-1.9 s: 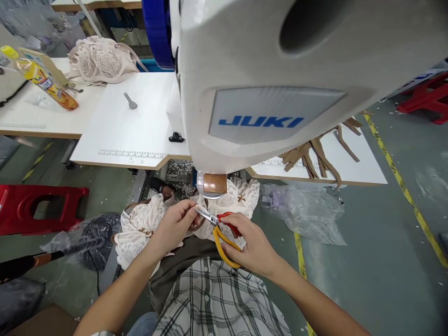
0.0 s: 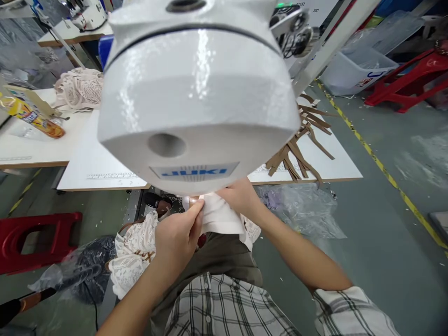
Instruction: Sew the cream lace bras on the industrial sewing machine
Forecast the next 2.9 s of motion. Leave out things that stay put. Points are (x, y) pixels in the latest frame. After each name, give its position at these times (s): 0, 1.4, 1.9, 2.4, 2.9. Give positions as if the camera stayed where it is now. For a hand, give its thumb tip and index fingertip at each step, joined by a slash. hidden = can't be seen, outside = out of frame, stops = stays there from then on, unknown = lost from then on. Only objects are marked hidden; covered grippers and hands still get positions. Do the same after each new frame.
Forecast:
cream lace bra with brown bow: (224, 217) (220, 215) (210, 218) (207, 218) (211, 226)
left hand: (198, 214)/(200, 202) (192, 209)/(194, 201) (185, 210)/(189, 204) (180, 210)/(184, 203) (182, 213)/(186, 206)
right hand: (209, 181)/(210, 183) (204, 180)/(205, 183) (202, 186)/(199, 183) (201, 185)/(199, 179) (211, 191)/(208, 189)

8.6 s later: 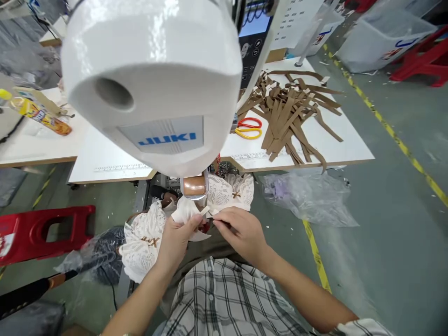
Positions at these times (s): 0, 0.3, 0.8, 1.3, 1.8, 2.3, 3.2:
cream lace bra with brown bow: (217, 199) (219, 196) (206, 206) (218, 199) (223, 195) (226, 195) (190, 201)
left hand: (201, 215)/(201, 221) (206, 218)/(208, 216) (213, 227)/(212, 232) (209, 219)/(211, 218) (220, 222)/(219, 223) (220, 217)/(216, 217) unknown
right hand: (219, 219)/(214, 219) (212, 217)/(208, 217) (217, 227)/(215, 235) (225, 219)/(225, 214) (224, 222)/(225, 223) (223, 218)/(222, 222) (208, 190)/(214, 193)

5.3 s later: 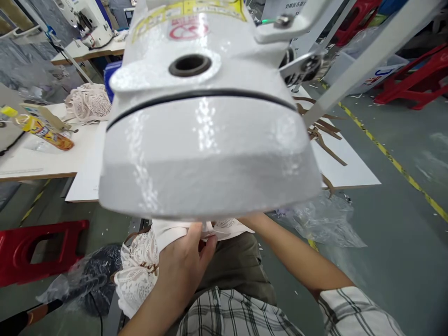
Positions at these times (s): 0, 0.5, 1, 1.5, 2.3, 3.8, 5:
scissors with red and yellow handles: (258, 152) (258, 152) (258, 152) (258, 152) (258, 152) hidden (229, 269)
cream lace bra with brown bow: (203, 229) (207, 232) (205, 226) (210, 224) (232, 221) (228, 228) (225, 231)
left hand: (207, 236)/(199, 211) (208, 235)/(201, 210) (209, 236)/(201, 211) (225, 253)/(198, 224) (222, 246)/(224, 261) (200, 239)/(201, 249) (198, 239)/(198, 250)

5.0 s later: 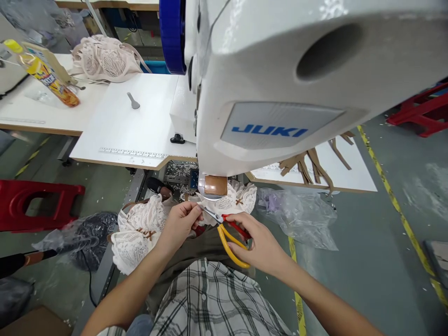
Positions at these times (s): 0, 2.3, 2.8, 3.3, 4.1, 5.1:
scissors with red and yellow handles: (230, 233) hidden hidden hidden (279, 134) (279, 134)
cream lace bra with brown bow: (231, 202) (206, 195) (210, 199) (210, 196) (219, 190) (229, 191)
left hand: (204, 205)/(202, 216) (218, 213)/(213, 184) (218, 210)/(211, 183) (218, 207)/(213, 182) (217, 205)/(206, 180) (228, 230)/(211, 197)

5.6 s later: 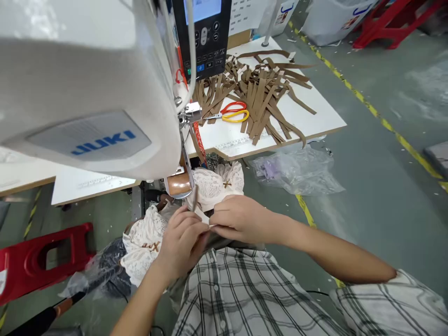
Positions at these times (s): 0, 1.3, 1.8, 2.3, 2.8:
cream lace bra with brown bow: (214, 187) (234, 181) (213, 192) stops
cream lace bra with brown bow: (145, 246) (145, 246) (151, 250) (201, 273) (241, 243)
right hand: (213, 225)/(221, 228) (312, 159)/(316, 161) (204, 204)/(200, 196) (187, 277)/(204, 267) (244, 197)/(238, 200)

